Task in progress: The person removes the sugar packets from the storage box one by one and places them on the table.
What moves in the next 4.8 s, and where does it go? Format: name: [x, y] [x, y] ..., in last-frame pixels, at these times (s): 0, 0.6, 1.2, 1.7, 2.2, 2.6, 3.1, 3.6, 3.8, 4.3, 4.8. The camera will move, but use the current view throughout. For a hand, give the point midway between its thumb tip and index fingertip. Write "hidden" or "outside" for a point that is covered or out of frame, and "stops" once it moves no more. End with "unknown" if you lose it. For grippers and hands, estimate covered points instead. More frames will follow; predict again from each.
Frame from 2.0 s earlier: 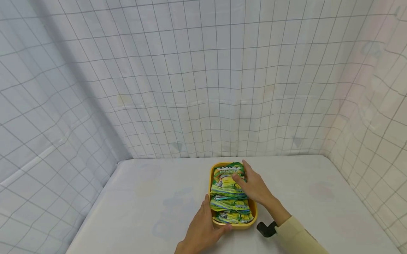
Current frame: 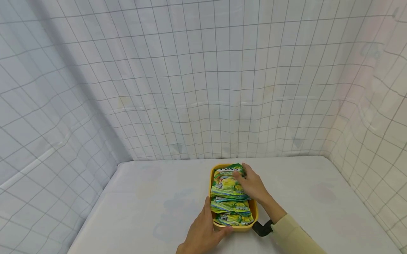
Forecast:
right hand: [232, 167] [230, 171] [229, 175] [228, 175] stops

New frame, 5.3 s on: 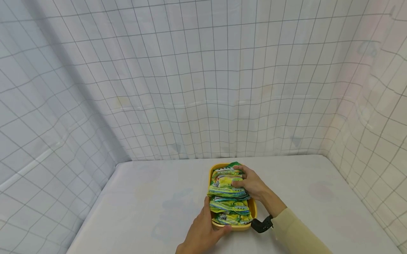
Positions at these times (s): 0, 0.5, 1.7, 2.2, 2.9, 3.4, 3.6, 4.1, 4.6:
green and yellow Fox's candy packet: [227, 181] [228, 180] [228, 179] [231, 179] [237, 178] [243, 177] [245, 177] [251, 177] [258, 177]
right hand: [225, 174] [225, 175] [226, 173] [229, 173] [236, 171] [241, 171] [243, 171] [249, 170] [257, 171]

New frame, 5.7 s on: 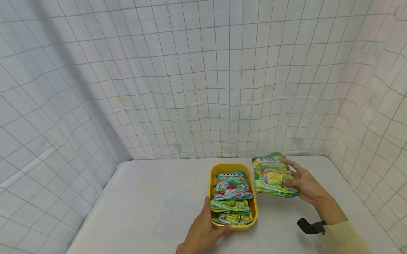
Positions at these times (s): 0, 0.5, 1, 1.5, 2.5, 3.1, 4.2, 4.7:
green and yellow Fox's candy packet: [273, 176] [274, 178] [274, 179] [273, 182] [272, 185] stops
right hand: [272, 170] [273, 172] [272, 174] [271, 177] [270, 179] [270, 180] [274, 175] [276, 174]

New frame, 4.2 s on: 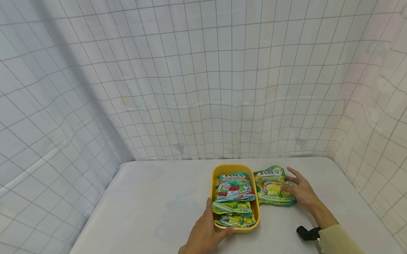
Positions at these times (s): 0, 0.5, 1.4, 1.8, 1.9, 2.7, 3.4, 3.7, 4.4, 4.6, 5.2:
right hand: [277, 176] [279, 176] [285, 175] [284, 173] [284, 173] [278, 169] [274, 167] [272, 166] [267, 165] [265, 166] [260, 166]

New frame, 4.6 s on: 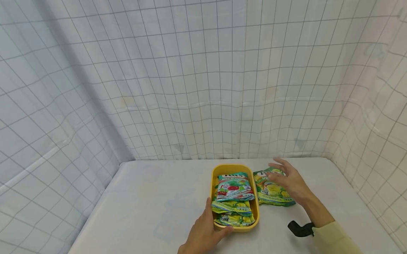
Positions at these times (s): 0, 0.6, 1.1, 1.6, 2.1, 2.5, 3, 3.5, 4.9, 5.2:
right hand: [264, 165] [259, 165] [256, 165] [252, 166] [248, 166] [246, 167] [242, 170] [239, 172] [233, 175] [231, 176]

